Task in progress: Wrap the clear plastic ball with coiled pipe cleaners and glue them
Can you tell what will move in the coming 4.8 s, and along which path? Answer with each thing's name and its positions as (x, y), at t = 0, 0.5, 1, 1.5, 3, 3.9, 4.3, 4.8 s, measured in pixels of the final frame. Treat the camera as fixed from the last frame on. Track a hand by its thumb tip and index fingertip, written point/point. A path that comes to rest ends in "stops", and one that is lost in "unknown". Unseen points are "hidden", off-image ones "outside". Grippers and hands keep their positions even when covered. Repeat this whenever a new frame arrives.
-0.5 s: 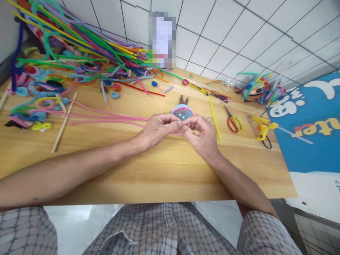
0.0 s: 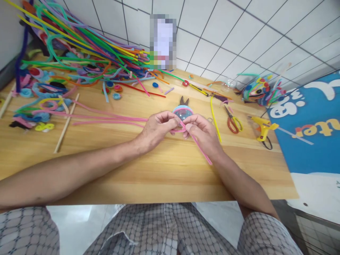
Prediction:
pink pipe cleaner: (184, 128) (181, 128) (184, 125) (181, 131) (185, 120) stops
left hand: (182, 123)/(180, 125) (183, 124)/(179, 126) (186, 126)/(183, 126) (183, 128)/(182, 131) (190, 126)/(184, 123) (192, 127)/(184, 129) (193, 129)/(183, 134) (191, 124)/(181, 128)
right hand: (183, 126)/(183, 124) (182, 130)/(183, 127) (186, 130)/(185, 127) (189, 131)/(183, 134) (190, 124)/(188, 123) (188, 124)/(188, 126) (187, 124)/(186, 129) (191, 122)/(188, 124)

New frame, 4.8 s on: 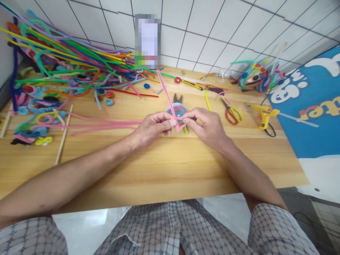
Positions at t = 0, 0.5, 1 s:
pink pipe cleaner: (175, 119) (176, 119) (181, 124)
left hand: (182, 121)/(174, 126) (183, 123)/(174, 128) (186, 132)/(177, 137)
right hand: (183, 119)/(181, 122) (183, 120)/(179, 121) (178, 124)/(179, 123)

